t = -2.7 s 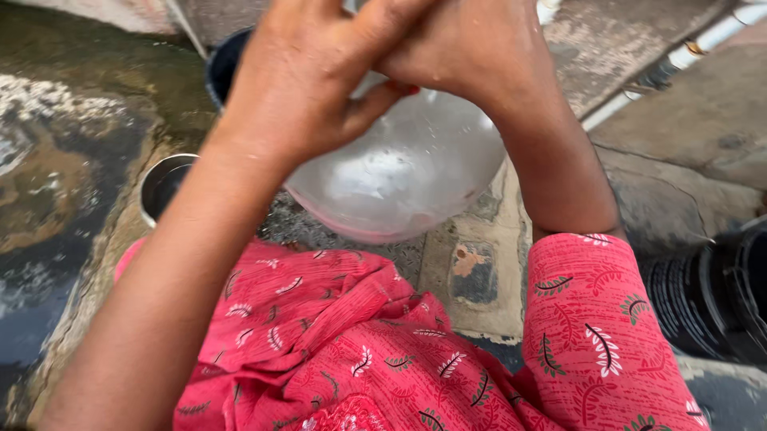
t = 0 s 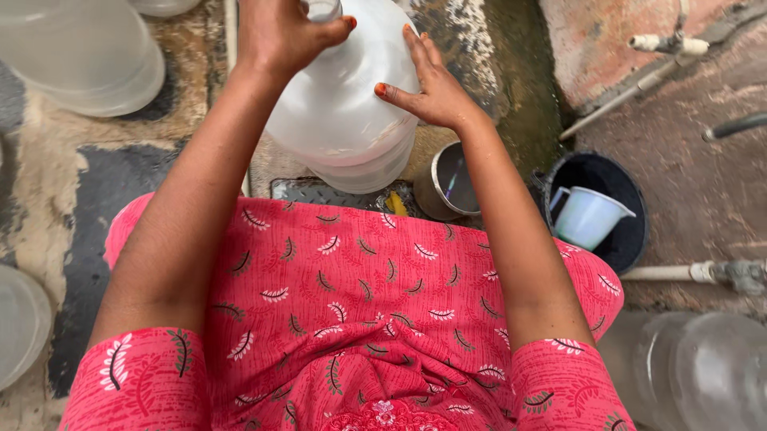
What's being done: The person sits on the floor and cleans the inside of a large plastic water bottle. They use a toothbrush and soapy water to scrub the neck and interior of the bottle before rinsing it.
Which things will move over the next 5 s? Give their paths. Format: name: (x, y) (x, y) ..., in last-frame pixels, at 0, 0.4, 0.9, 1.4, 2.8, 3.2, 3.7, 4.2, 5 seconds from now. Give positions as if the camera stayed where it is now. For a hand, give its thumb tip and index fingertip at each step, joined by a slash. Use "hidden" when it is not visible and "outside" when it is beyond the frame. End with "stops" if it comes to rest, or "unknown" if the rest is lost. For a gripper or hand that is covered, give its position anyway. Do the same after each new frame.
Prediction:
large translucent plastic water bottle: (342, 102) (376, 101) (378, 81) (397, 80) (395, 95) (387, 101) (383, 101) (411, 120) (407, 131)
handful of small gravel: hidden hidden hidden hidden (460, 185) (470, 186) (494, 141) (574, 93) (571, 103)
right hand: (378, 95)/(407, 28) (459, 131)/(453, 134) (423, 212)/(438, 201) (417, 205)/(427, 201) (474, 173)/(472, 169) (482, 175)/(482, 171) (512, 131)/(514, 126) (613, 69)/(604, 61) (614, 88)/(584, 81)

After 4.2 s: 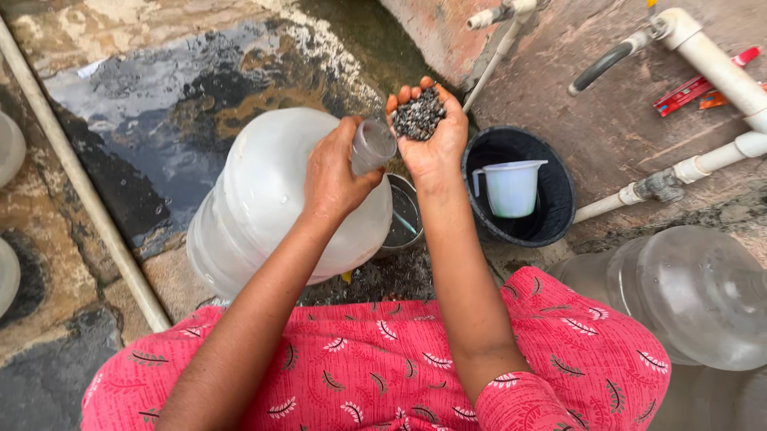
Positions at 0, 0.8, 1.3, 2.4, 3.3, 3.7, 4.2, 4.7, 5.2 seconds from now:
large translucent plastic water bottle: (282, 201) (285, 210) (284, 208) (225, 191) (227, 196) (252, 193) (260, 197) (281, 206) (283, 204)
handful of small gravel: hidden hidden hidden hidden (366, 242) (382, 213) (387, 206) (423, 138) (401, 120)
left hand: (380, 170)/(362, 125) (391, 174)/(379, 134) (392, 175)/(380, 135) (249, 168)/(224, 128) (253, 167)/(226, 130) (294, 170)/(273, 131) (308, 172)/(291, 132) (367, 177)/(355, 133) (372, 178)/(364, 131)
right hand: (439, 84)/(428, 81) (446, 101)/(420, 105) (432, 106)/(408, 103) (349, 232)/(357, 220) (358, 232)/(354, 232) (393, 199)/(387, 201) (395, 191)/(391, 188) (440, 120)/(435, 113) (417, 98)/(407, 92)

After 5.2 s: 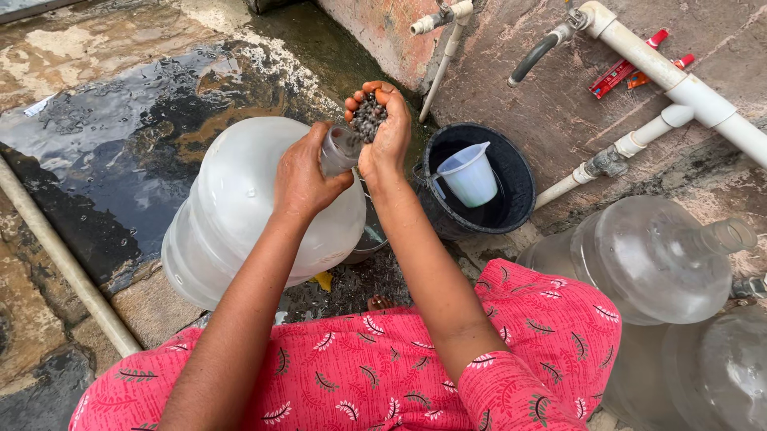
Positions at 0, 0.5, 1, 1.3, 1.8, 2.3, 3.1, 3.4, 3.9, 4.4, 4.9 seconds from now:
large translucent plastic water bottle: (260, 211) (255, 215) (255, 214) (253, 213) (209, 201) (209, 185) (222, 201) (224, 203) (225, 201) (223, 204) (221, 209)
handful of small gravel: (369, 117) (368, 122) (367, 143) (372, 140) hidden hidden hidden hidden hidden hidden hidden
purple and teal toothbrush: (373, 233) (373, 233) (373, 233) (373, 233) hidden hidden (372, 190) (371, 198) (364, 205) (367, 193) (353, 189)
left hand: (347, 176)/(334, 131) (349, 178)/(334, 132) (352, 180)/(336, 132) (351, 181)/(337, 133) (246, 168)/(223, 130) (231, 172)/(209, 136) (259, 164)/(220, 129) (262, 165)/(225, 135) (257, 166)/(215, 131) (249, 161)/(205, 127) (250, 163)/(202, 126)
right hand: (383, 94)/(373, 90) (397, 85)/(367, 98) (413, 91)/(351, 97) (416, 85)/(362, 93) (340, 199)/(336, 202) (340, 229)/(345, 224) (377, 192)/(387, 185) (377, 193)/(383, 189) (362, 208)/(363, 201) (377, 178)/(380, 183) (348, 186)/(356, 185)

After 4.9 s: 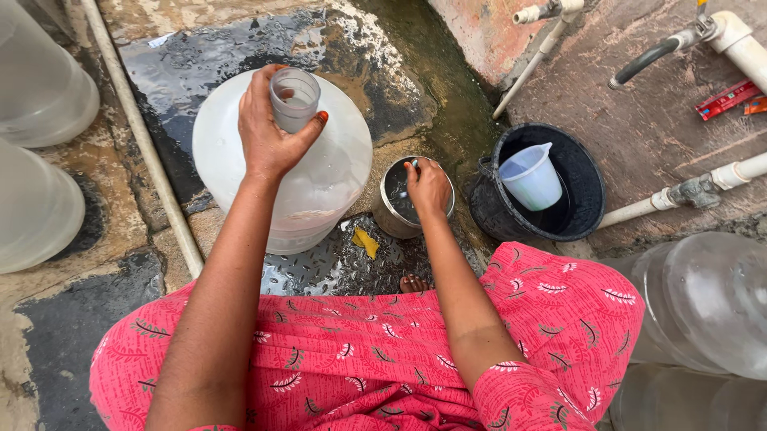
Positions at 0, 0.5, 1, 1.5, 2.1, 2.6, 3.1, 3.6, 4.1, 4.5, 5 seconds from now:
large translucent plastic water bottle: (285, 158) (282, 166) (281, 168) (291, 164) (292, 167) (289, 170) (296, 172) (295, 167) (297, 162) (290, 163) (291, 155)
purple and teal toothbrush: (412, 169) (416, 165) (433, 183) (427, 177) (418, 139) (322, 75) (351, 57) (358, 51) (360, 49) (308, 84) (297, 78)
left hand: (321, 118)/(283, 72) (320, 121)/(280, 77) (320, 123)/(283, 83) (329, 130)/(297, 84) (331, 131)/(300, 92) (337, 134)/(307, 96) (332, 122)/(326, 89) (321, 113)/(324, 84) (322, 126)/(329, 91) (324, 116)/(311, 70) (307, 93)/(314, 85)
right hand: (409, 164)/(417, 165) (418, 150)/(424, 158) (433, 168)/(439, 167) (426, 166)/(432, 168) (433, 122)/(432, 120) (326, 43)/(321, 33) (376, 13)/(367, 19) (391, 7)/(380, 18) outside/(371, 13) (305, 62)/(306, 65) (388, 36)/(382, 20)

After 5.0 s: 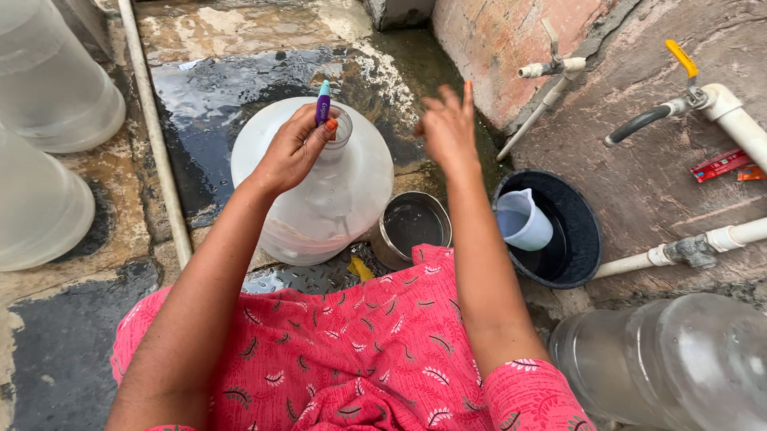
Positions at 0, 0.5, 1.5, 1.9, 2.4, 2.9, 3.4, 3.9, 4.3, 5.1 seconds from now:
purple and teal toothbrush: (324, 110) (341, 112) (384, 103) (358, 115) (356, 119) (351, 124) (361, 116) (351, 120) (338, 131) (360, 123)
left hand: (333, 125)/(339, 118) (343, 138)/(330, 99) (347, 159)/(346, 118) (345, 160)/(346, 119) (333, 183)/(343, 117) (344, 175)/(339, 110) (358, 170)/(350, 117) (356, 172)/(335, 113) (340, 184)/(335, 115) (315, 183)/(342, 134)
right hand: (413, 80)/(406, 65) (342, 96)/(340, 93) (411, 67)/(403, 72) (367, 86)/(363, 92) (359, 96)/(357, 100) (351, 103)/(352, 104) (362, 88)/(364, 93) (357, 99)/(355, 99) (343, 112)/(342, 110) (371, 104)/(369, 108)

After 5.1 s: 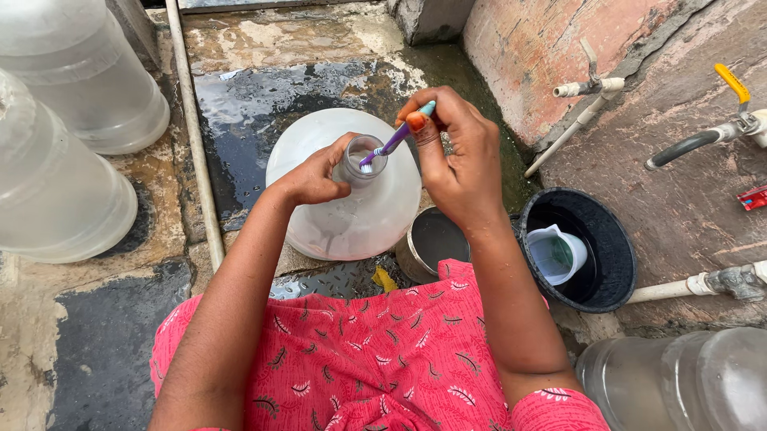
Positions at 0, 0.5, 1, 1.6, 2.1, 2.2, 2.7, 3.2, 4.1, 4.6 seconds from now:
purple and teal toothbrush: (397, 136) (394, 136) (381, 143) (386, 145) (363, 148) (362, 145) (374, 152) (377, 155) (363, 155) (372, 151)
left hand: (344, 191)/(373, 144) (343, 190)/(372, 147) (345, 189)/(367, 147) (346, 192)/(371, 155) (345, 194)/(366, 143) (345, 191)/(367, 148) (350, 200)/(377, 152) (372, 199)/(362, 140) (349, 209)/(349, 140) (356, 204)/(351, 137)
right hand: (408, 118)/(406, 121) (410, 117)/(406, 120) (390, 123)/(387, 124) (394, 122)/(392, 128) (366, 134)/(366, 134) (371, 128)/(368, 126) (374, 128)/(375, 133) (374, 134)/(375, 139) (366, 134)/(366, 135) (373, 129)/(374, 130)

